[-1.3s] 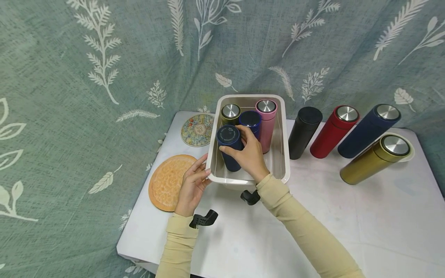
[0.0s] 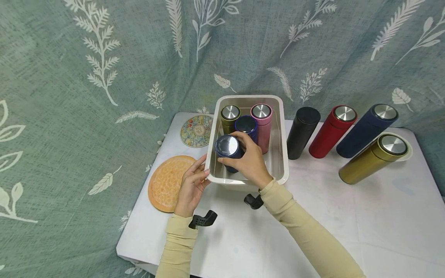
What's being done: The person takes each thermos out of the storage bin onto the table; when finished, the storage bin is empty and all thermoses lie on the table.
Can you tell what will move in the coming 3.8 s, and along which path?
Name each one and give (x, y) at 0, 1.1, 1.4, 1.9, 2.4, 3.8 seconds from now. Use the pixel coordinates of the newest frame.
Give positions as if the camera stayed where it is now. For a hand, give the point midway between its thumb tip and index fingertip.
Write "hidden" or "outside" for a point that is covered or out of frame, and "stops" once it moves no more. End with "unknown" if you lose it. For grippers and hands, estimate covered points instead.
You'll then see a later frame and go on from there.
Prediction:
matte navy thermos with printed black top: (229, 153) (241, 154) (248, 150) (268, 145) (294, 144) (334, 151)
right hand: (217, 147) (232, 142) (241, 137) (265, 132) (297, 127) (338, 130)

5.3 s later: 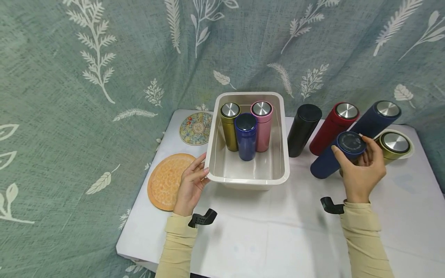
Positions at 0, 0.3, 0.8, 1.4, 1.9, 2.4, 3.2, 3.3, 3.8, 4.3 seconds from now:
right hand: (338, 142) (338, 141) (337, 141) (337, 142) (334, 132) (306, 125) (261, 115) (259, 115) (250, 119) (246, 121)

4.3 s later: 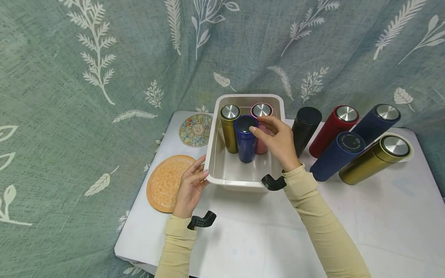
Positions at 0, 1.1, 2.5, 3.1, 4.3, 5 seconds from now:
glossy blue thermos: (245, 139) (246, 140) (247, 141) (247, 142) (250, 151) (253, 148)
right hand: (246, 123) (240, 124) (237, 129) (236, 132) (239, 140) (243, 138)

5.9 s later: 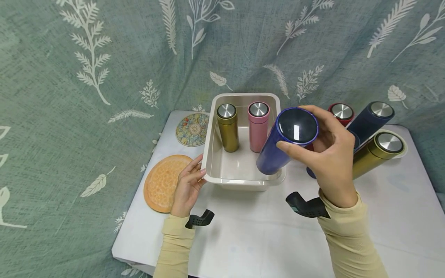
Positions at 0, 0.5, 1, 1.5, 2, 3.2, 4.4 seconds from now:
glossy blue thermos: (284, 142) (320, 137) (323, 139) (310, 152) (304, 152) (302, 152) (308, 143)
right hand: (281, 129) (318, 118) (323, 120) (304, 132) (296, 137) (295, 138) (299, 135)

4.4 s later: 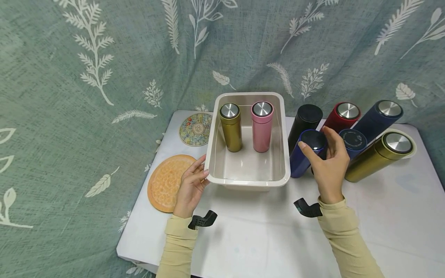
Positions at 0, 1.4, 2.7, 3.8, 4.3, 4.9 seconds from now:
right hand: (304, 135) (272, 118) (257, 114) (253, 114) (251, 116) (249, 117)

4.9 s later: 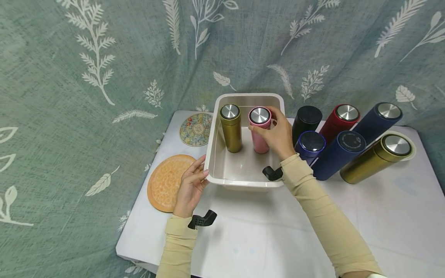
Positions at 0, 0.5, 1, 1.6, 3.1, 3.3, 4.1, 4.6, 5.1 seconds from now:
pink thermos: (261, 130) (261, 131) (257, 133) (256, 132) (300, 143) (306, 146) (335, 161) (344, 171) (344, 176)
right hand: (249, 118) (248, 119) (244, 124) (245, 119) (296, 127) (303, 132) (334, 146) (345, 156) (346, 163)

